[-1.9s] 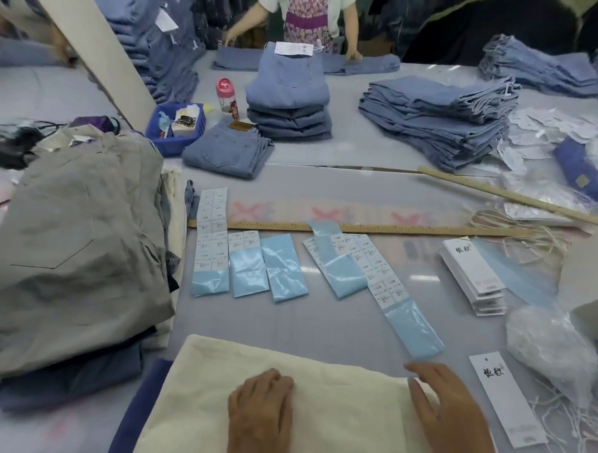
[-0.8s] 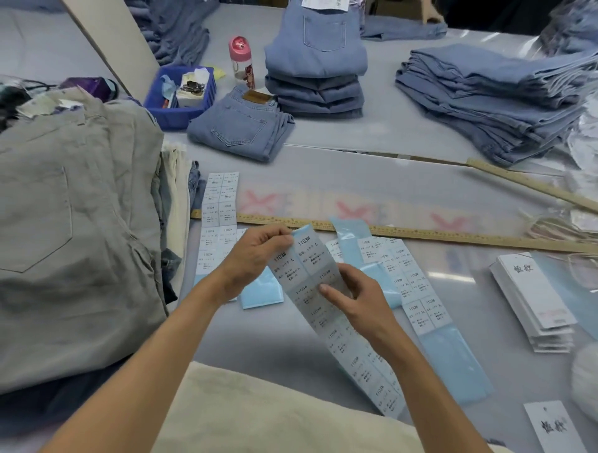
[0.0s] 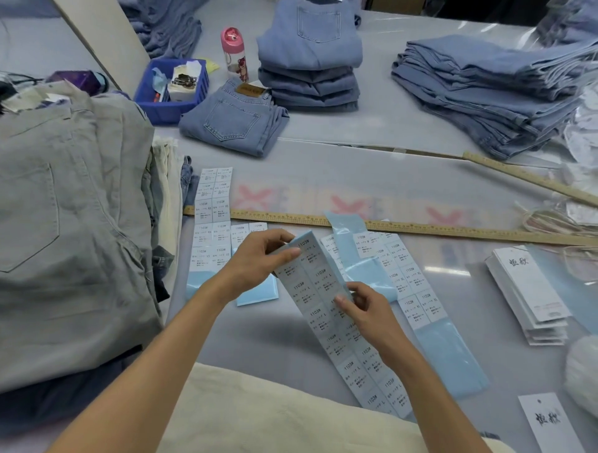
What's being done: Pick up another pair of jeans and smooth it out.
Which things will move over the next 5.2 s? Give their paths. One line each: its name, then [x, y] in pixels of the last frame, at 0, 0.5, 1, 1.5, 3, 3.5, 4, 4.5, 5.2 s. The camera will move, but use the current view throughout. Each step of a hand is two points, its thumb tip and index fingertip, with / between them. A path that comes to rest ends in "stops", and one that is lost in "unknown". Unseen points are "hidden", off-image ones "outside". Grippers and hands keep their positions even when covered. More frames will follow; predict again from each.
long strip of white size stickers on blue backing: [338, 324] [334, 319] [325, 319] [315, 317] [302, 257] stops
long wooden ruler: [397, 227] [397, 227] [397, 227] [384, 223] stops
left hand: [298, 248]/[300, 248] [289, 229]/[290, 235] [301, 223]/[304, 218] [285, 212]/[291, 208] [302, 342]/[302, 324] [308, 323]/[305, 320] [311, 323]/[306, 320] [304, 322]/[306, 324] [300, 323]/[305, 319]
right hand: [336, 293]/[335, 288] [335, 309]/[343, 322] [302, 303]/[303, 275] [294, 293]/[301, 271] [327, 325]/[328, 312] [322, 326]/[316, 320] [319, 323]/[319, 314] [312, 325]/[312, 317] [308, 324]/[306, 320]

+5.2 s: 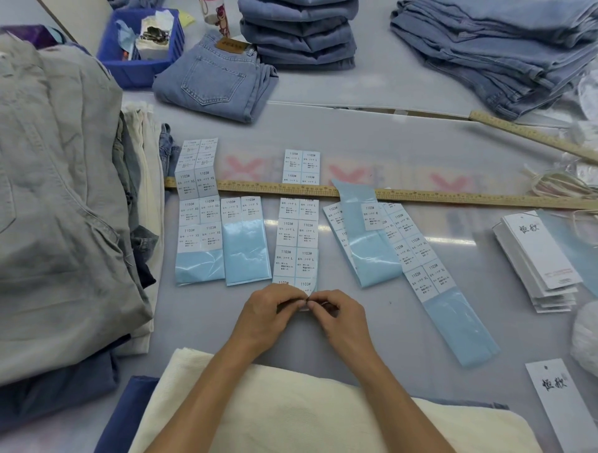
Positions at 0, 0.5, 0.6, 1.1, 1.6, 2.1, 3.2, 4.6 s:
long strip of white size stickers on blue backing: [298, 229] [299, 230] [298, 230] [298, 228] [295, 227] [297, 229] [304, 242] [313, 284]
left hand: [301, 303]/[306, 298] [283, 286]/[288, 285] [279, 282]/[284, 282] [275, 279]/[271, 268] [250, 238]/[245, 222] [296, 306]/[304, 297] [307, 303]/[319, 288] [306, 273]/[293, 258]
right hand: [309, 303]/[307, 299] [308, 303]/[306, 293] [308, 303]/[305, 292] [306, 299]/[305, 291] [314, 295]/[315, 277] [327, 287]/[324, 275] [327, 272]/[332, 253] [323, 272]/[320, 268]

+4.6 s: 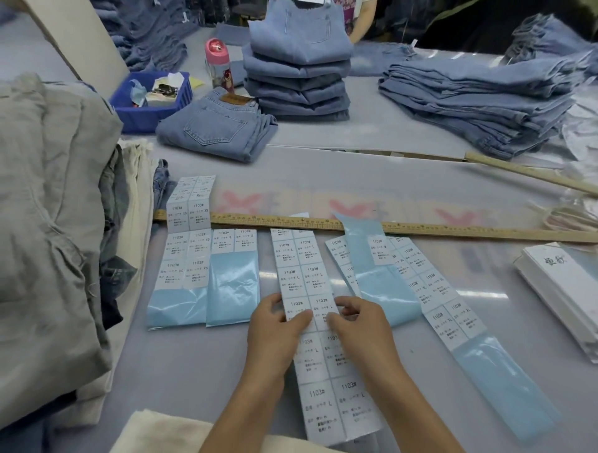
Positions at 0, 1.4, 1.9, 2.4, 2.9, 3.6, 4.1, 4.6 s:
long strip of white size stickers on blue backing: [318, 327] [360, 346] [334, 317] [342, 322] [333, 313] [363, 295] [351, 315] [335, 307]
left hand: [309, 313]/[293, 295] [298, 255]/[275, 240] [286, 222]/[279, 199] [326, 354]/[325, 338] [301, 338]/[309, 319] [339, 318]/[343, 303] [308, 421]/[332, 367] [326, 284]/[320, 281]
right hand: [329, 312]/[325, 305] [365, 329]/[368, 320] [351, 337]/[354, 309] [358, 292]/[350, 291] [348, 282]/[345, 252] [509, 240]/[497, 231] [455, 253]/[460, 248] [361, 283]/[354, 286]

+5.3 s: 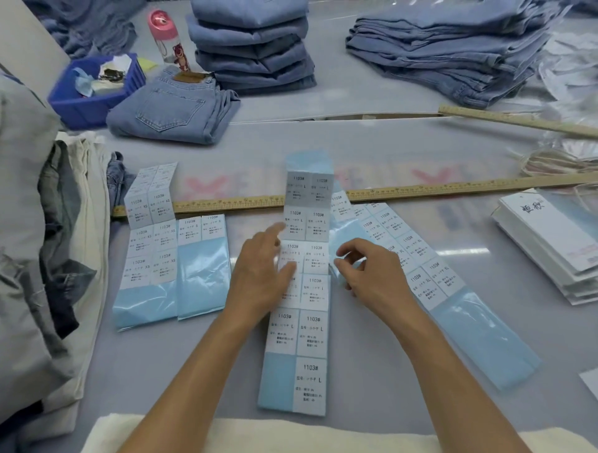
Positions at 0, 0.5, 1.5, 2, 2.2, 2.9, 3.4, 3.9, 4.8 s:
long strip of white size stickers on blue backing: [303, 276] [298, 270] [258, 246] [257, 244] [255, 244] [257, 242] stops
folded blue sticker backing strip: [345, 229] [342, 233] [325, 226] [329, 232] stops
small white size sticker: [310, 385] [303, 370] [288, 338] [289, 345] [287, 345] [291, 345] [291, 340] [290, 340] [415, 349]
left hand: [292, 263]/[282, 225] [329, 380]/[334, 341] [254, 320]/[251, 282] [270, 359]/[274, 324] [262, 355]/[269, 327] [263, 356]/[268, 326] [263, 356]/[268, 326] [263, 356]/[266, 326] [423, 365]/[418, 419]
right hand: [337, 259]/[337, 255] [340, 269]/[345, 248] [315, 274]/[310, 269] [276, 364]/[278, 339] [276, 363]/[275, 343] [281, 360]/[280, 345] [279, 351]/[278, 337] [281, 346]/[278, 337] [447, 384]/[452, 418]

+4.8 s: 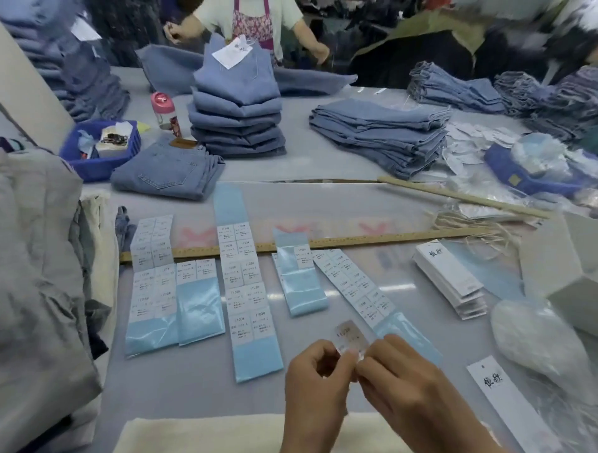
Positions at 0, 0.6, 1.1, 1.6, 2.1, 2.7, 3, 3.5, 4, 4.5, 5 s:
white hang tag with black characters: [511, 406] [511, 406] [529, 408] [588, 410] [510, 448] outside outside outside outside outside outside
small white size sticker: [349, 340] [538, 418] outside outside outside outside outside outside outside outside outside
left hand: [356, 352]/[351, 378] [517, 408]/[522, 410] [508, 405]/[499, 376] [592, 440]/[535, 323] outside/[408, 348] outside outside outside outside outside outside
right hand: [365, 357]/[367, 374] [535, 411]/[546, 406] outside outside outside outside outside outside outside outside outside

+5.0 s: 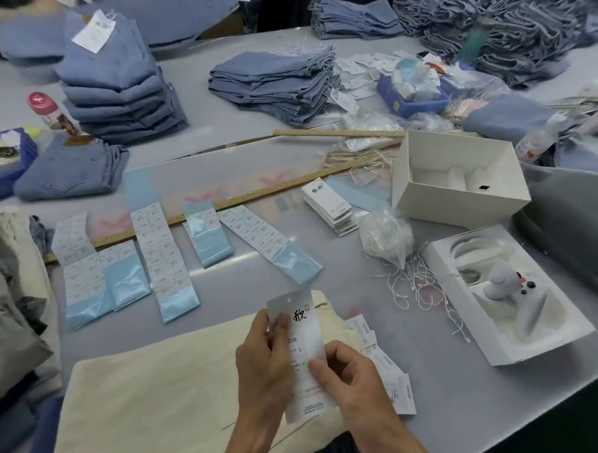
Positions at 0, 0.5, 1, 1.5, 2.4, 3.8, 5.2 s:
white hang tag with black characters: [301, 355] [330, 347] [324, 341] [319, 345] [321, 325] [336, 297] [393, 362]
small white size sticker: [301, 355] [330, 347] [323, 342] [317, 345] [321, 330] hidden hidden
thin white tag string: hidden hidden [418, 295] [404, 303] [324, 296] [381, 301] [342, 380]
left hand: [282, 314]/[286, 332] [318, 315]/[314, 324] [314, 311]/[320, 306] [307, 316]/[308, 296] [310, 299]/[308, 299] [372, 297]/[368, 292] [340, 380]/[350, 378]
right hand: [305, 362]/[305, 367] [325, 354]/[322, 352] [409, 297]/[408, 299] [404, 312]/[401, 309] [329, 301]/[329, 301] [385, 306]/[387, 284] [345, 374]/[345, 377]

